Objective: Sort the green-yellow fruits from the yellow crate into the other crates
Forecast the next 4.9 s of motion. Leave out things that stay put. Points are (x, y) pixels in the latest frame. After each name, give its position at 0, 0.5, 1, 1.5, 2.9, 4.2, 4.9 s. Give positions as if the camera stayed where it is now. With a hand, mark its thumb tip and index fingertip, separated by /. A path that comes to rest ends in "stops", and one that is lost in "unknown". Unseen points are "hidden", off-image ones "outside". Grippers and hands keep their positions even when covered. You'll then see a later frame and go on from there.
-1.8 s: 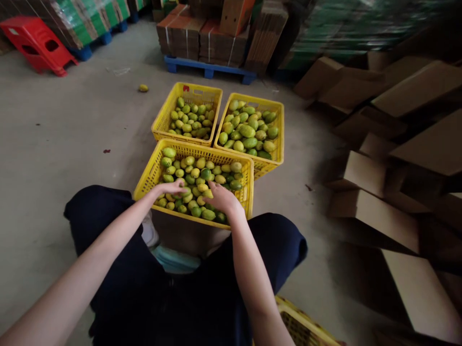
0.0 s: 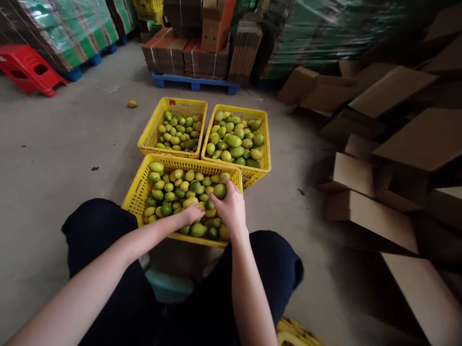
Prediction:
smooth green fruit: (220, 191) (205, 192) (202, 187) (196, 184) (186, 178) (193, 181) (196, 191)
large bumpy light-green fruit: hidden (175, 180) (181, 181) (178, 182) (163, 175) (171, 177) (157, 181)
left hand: (205, 221)/(205, 218) (173, 186)/(183, 170) (175, 186)/(185, 173) (176, 196)/(179, 172) (171, 190)/(164, 164) (176, 187)/(176, 167) (157, 167)/(169, 172)
right hand: (212, 193)/(219, 185) (203, 186)/(200, 185) (203, 190)/(204, 173) (191, 197)/(202, 176) (177, 187)/(190, 168) (187, 188)/(199, 177) (199, 177)/(193, 182)

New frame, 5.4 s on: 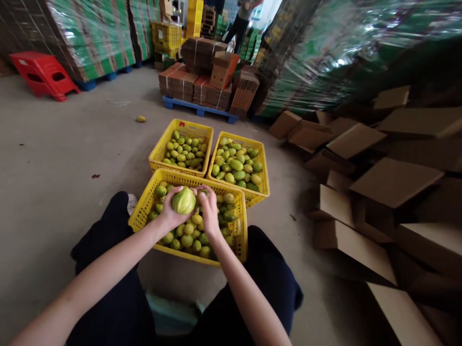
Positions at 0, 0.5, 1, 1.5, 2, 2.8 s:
smooth green fruit: (202, 196) (199, 195) (196, 195) (188, 202) (188, 193) hidden
large bumpy light-green fruit: (183, 201) (196, 205) (214, 199) (212, 211) (241, 209) (201, 239)
left hand: (182, 187)/(190, 192) (192, 191)/(195, 190) (201, 205)/(198, 187) (193, 190)/(196, 194) (196, 214)/(194, 220) (177, 236)/(177, 231)
right hand: (200, 196)/(199, 190) (186, 215)/(199, 194) (212, 211)/(215, 188) (219, 198)/(209, 196) (247, 196)/(239, 198) (202, 220)/(201, 224)

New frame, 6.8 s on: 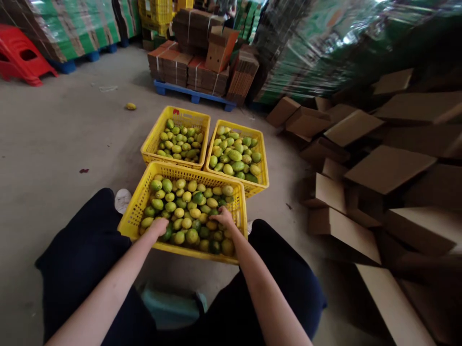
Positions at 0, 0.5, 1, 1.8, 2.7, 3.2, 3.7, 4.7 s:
large dark-green fruit: hidden (298, 194) (282, 201) (277, 197) (263, 191) (239, 186) (230, 176) (221, 193)
left hand: (167, 227)/(168, 228) (199, 205)/(203, 204) (198, 209)/(194, 208) (189, 208)/(197, 201) (183, 204)/(186, 198) (182, 211)/(184, 200) (178, 213)/(184, 202) (188, 195)/(191, 168)
right hand: (208, 216)/(215, 209) (313, 188)/(289, 194) (294, 192)/(274, 197) (288, 189)/(269, 192) (276, 185)/(257, 186) (250, 178)/(233, 183) (242, 168)/(225, 172) (226, 182)/(220, 188)

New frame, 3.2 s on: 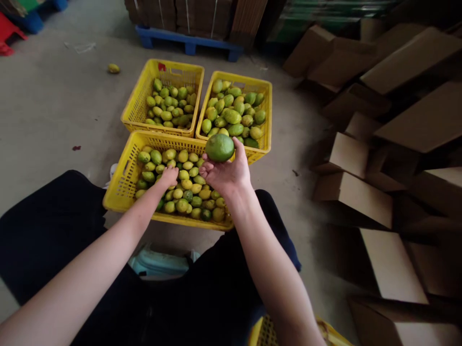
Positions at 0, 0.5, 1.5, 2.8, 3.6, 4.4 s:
large dark-green fruit: (219, 148) (209, 137) (190, 156) (179, 159) (176, 150) (196, 153)
large pale-green fruit: hidden hidden (143, 148) (157, 154) (151, 146) (160, 154)
left hand: (176, 182)/(178, 172) (170, 184)/(176, 173) (138, 159)/(152, 129) (147, 135)/(168, 147) (163, 158)/(152, 129) (170, 170)/(164, 141)
right hand: (233, 136)/(211, 144) (224, 124)/(202, 132) (191, 141)/(191, 151) (168, 160)/(184, 151) (174, 163)/(181, 143) (196, 153)/(200, 138)

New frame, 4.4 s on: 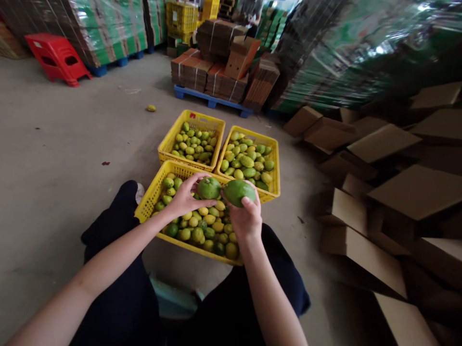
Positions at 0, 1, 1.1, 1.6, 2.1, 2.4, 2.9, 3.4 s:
large dark-green fruit: (239, 193) (221, 195) (224, 200) (222, 200) (224, 199) (210, 210) (216, 205) (194, 228)
large pale-green fruit: (208, 188) (199, 189) (197, 191) (195, 189) (190, 189) (187, 187) (179, 186) (174, 182)
left hand: (217, 202)/(211, 179) (199, 174)/(207, 181) (198, 174)/(206, 184) (193, 177)/(201, 176) (189, 177)/(199, 177) (185, 173)/(191, 171) (178, 174)/(184, 170) (173, 169)/(177, 167)
right hand: (243, 194)/(241, 182) (231, 188)/(219, 188) (232, 186)/(220, 188) (231, 183)/(220, 186) (228, 186)/(222, 187) (213, 197)/(211, 198) (222, 194)/(215, 192) (194, 199)/(198, 202)

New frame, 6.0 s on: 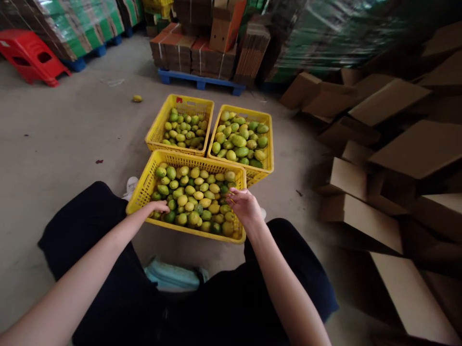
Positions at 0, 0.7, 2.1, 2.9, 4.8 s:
ridged yellow-green fruit: hidden hidden (219, 195) (268, 197) (262, 194)
left hand: (170, 214)/(169, 208) (172, 213)/(170, 203) (198, 215)/(203, 211) unknown
right hand: (231, 197)/(241, 195) (230, 197)/(235, 193) (214, 202)/(217, 195) (275, 184)/(266, 187) (271, 179)/(259, 181)

